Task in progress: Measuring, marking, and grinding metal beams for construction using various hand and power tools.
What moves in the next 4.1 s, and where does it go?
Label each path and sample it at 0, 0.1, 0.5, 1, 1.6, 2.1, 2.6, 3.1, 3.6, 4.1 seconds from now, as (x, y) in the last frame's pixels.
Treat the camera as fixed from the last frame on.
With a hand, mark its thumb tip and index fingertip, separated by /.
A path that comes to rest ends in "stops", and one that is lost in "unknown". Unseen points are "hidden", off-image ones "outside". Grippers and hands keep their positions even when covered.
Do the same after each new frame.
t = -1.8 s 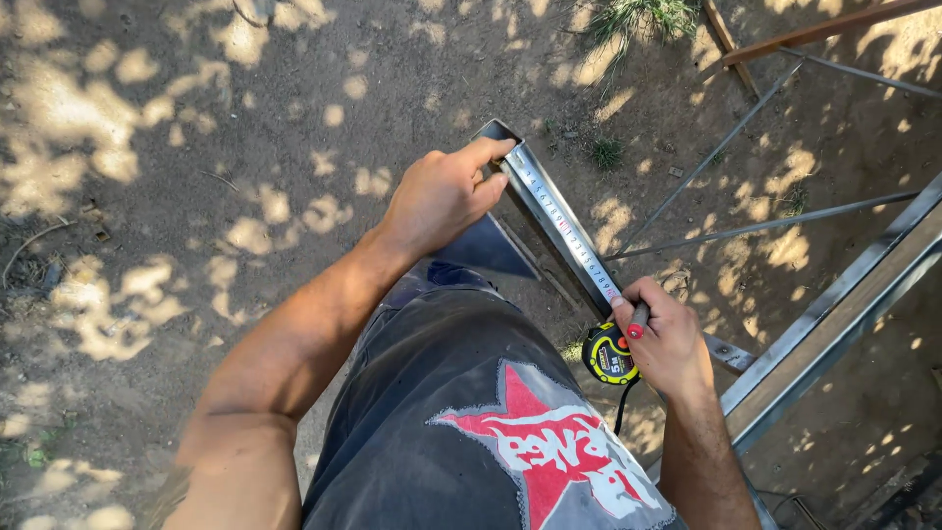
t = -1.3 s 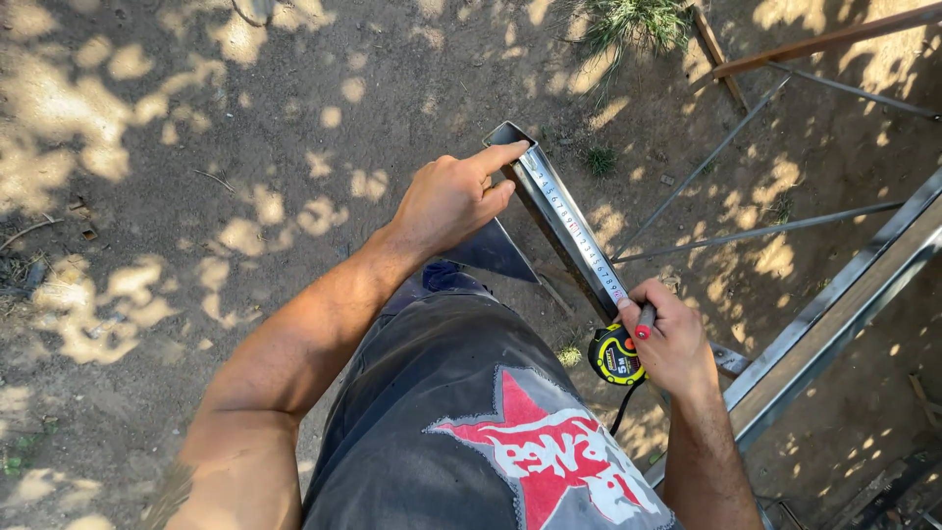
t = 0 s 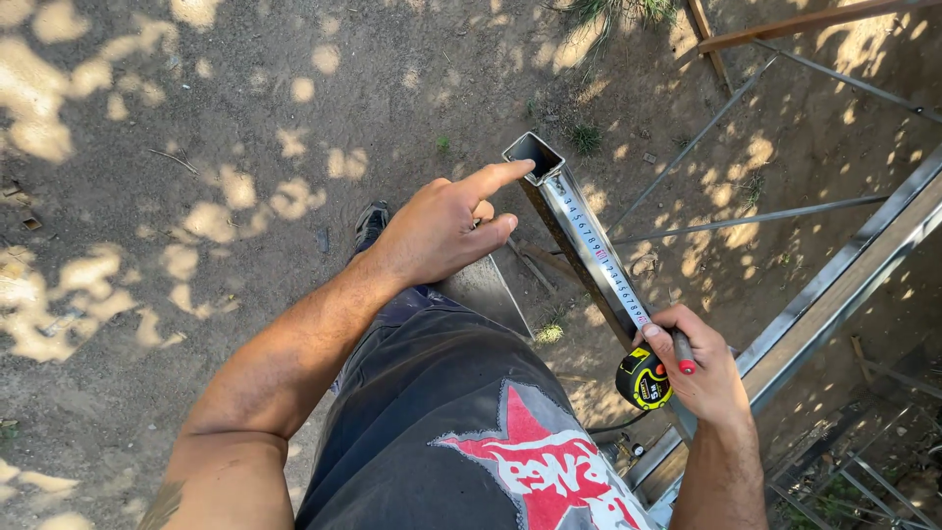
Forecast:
yellow and black tape measure: (643, 378) (643, 379) (641, 375) (655, 417) (625, 520) (636, 514) (666, 443) (674, 445) (679, 455) outside
gray marker with red end: (683, 352) (682, 353) (675, 346) (690, 400) (643, 501) (652, 506) (693, 430) (697, 425) (702, 447) outside
triangular metal square: (486, 294) (489, 294) (490, 295) (498, 324) (597, 516) (551, 450) (527, 353) (510, 291) (527, 344) outside
left hand: (505, 221)/(534, 167) (508, 222)/(538, 167) (510, 228)/(543, 165) (521, 251)/(547, 212) (650, 447)/(626, 468) (593, 385)/(574, 412) (571, 293)/(572, 302) (534, 225)/(557, 167) (567, 275)/(580, 237) outside
right hand: (645, 326)/(642, 334) (643, 323)/(639, 331) (638, 320)/(635, 329) (667, 377)/(662, 380) (621, 483)/(625, 472) (639, 481)/(647, 478) (671, 400)/(671, 401) (677, 402)/(671, 404) (697, 422)/(699, 424) (756, 526)/outside

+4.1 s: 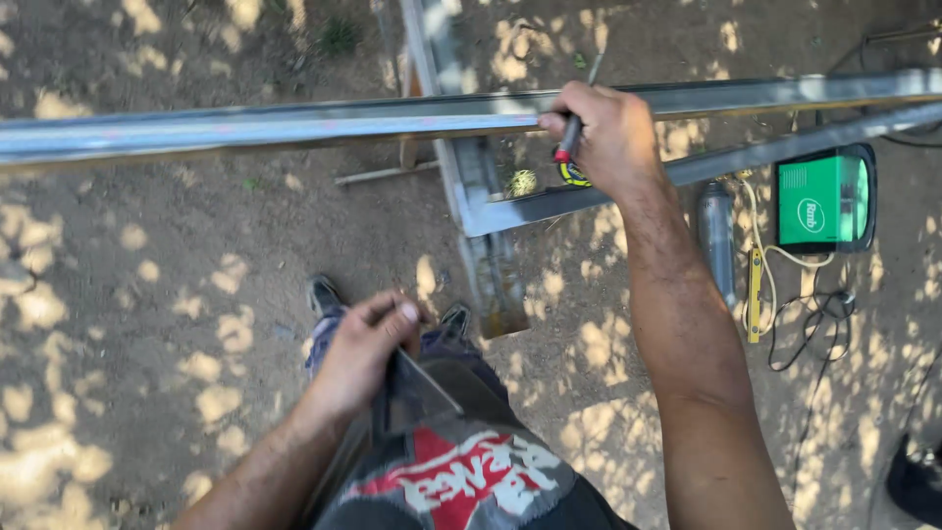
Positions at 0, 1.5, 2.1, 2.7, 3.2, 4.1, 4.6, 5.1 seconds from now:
yellow and black tape measure: (574, 171) outside outside outside outside outside outside outside
gray marker with red end: (568, 138) outside outside outside outside outside outside outside
triangular metal square: (414, 392) outside outside outside outside outside (924, 132) (926, 131)
left hand: (414, 310)/(423, 323) outside outside outside outside outside/(901, 70) outside/(888, 74) outside/(880, 81)
right hand: (541, 111)/(559, 122) outside outside outside outside outside outside outside

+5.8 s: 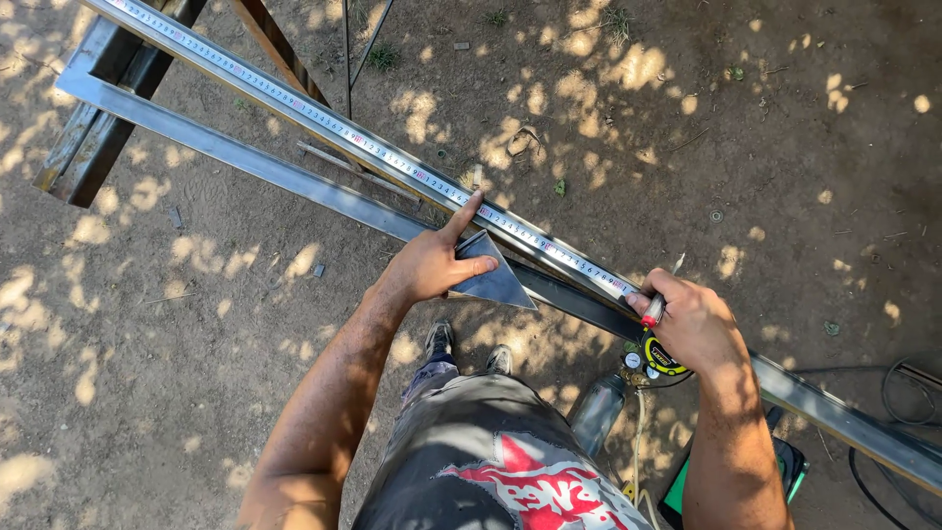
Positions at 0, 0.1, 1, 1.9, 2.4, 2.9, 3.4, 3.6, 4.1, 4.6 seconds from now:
yellow and black tape measure: (664, 355) (664, 354) (666, 352) (665, 353) (665, 353) (661, 352) (660, 353) (659, 356) (663, 359) (495, 410)
gray marker with red end: (656, 306) (657, 305) (657, 306) (656, 306) (655, 306) (655, 307) (651, 306) (651, 306) (666, 314) (476, 370)
triangular metal square: (493, 275) (493, 274) (494, 273) (493, 272) (493, 272) (491, 273) (492, 271) (490, 273) (474, 307) (377, 394)
left hand: (496, 263)/(477, 195) (496, 263)/(477, 195) (496, 263)/(475, 194) (495, 263)/(477, 195) (496, 260)/(477, 193) (494, 258)/(477, 194) (498, 258)/(478, 189) (501, 261)/(484, 188) (474, 292)/(481, 246) (370, 376)/(377, 373)
right hand: (635, 297)/(644, 303) (635, 296)/(644, 303) (633, 294)/(646, 302) (634, 294)/(648, 300) (633, 291)/(646, 298) (632, 292)/(644, 300) (633, 289)/(642, 297) (630, 294)/(640, 296) (631, 304)/(633, 308) (455, 374)/(471, 370)

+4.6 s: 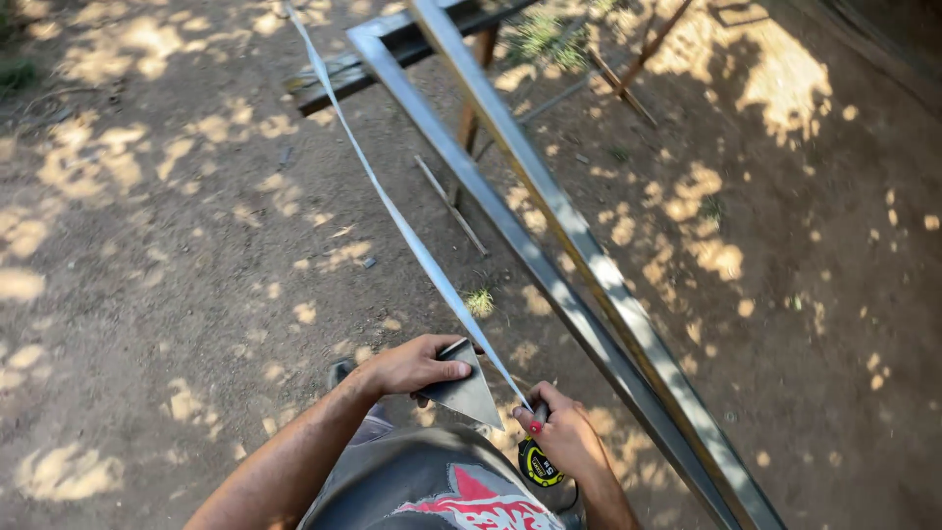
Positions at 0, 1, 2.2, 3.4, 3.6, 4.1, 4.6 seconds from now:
yellow and black tape measure: (540, 462) (369, 175) outside outside outside outside outside
gray marker with red end: (539, 418) (392, 141) outside outside outside outside outside
triangular metal square: (465, 387) (279, 121) (318, 72) stops
left hand: (471, 368)/(467, 371) (249, 110)/(269, 115) outside outside outside outside outside
right hand: (519, 411)/(534, 415) (362, 137)/(377, 131) outside outside outside outside outside

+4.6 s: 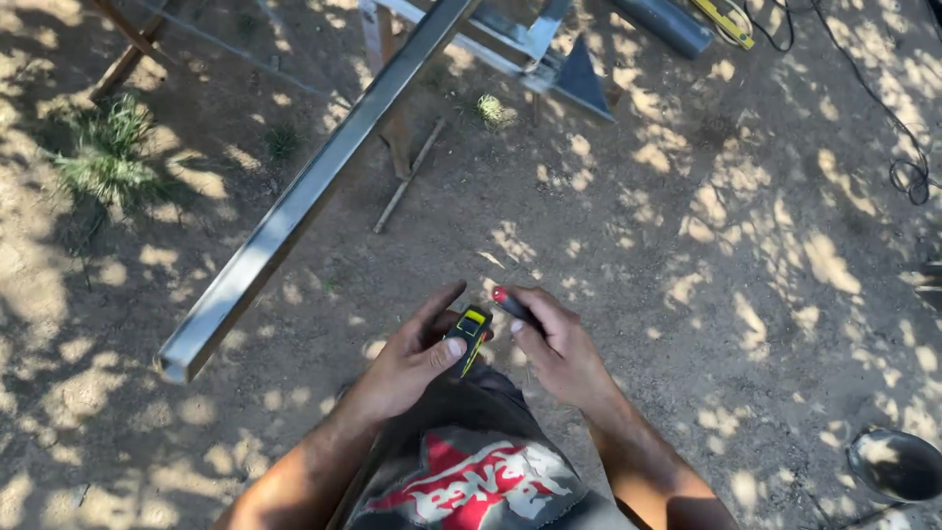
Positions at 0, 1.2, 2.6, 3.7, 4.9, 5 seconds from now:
yellow and black tape measure: (467, 340) (553, 24) hidden hidden hidden hidden
triangular metal square: (581, 78) (574, 75) outside outside outside outside
left hand: (462, 342)/(464, 289) (570, 57)/outside outside outside outside outside
right hand: (514, 317)/(493, 289) (577, 105)/(574, 84) outside outside outside outside

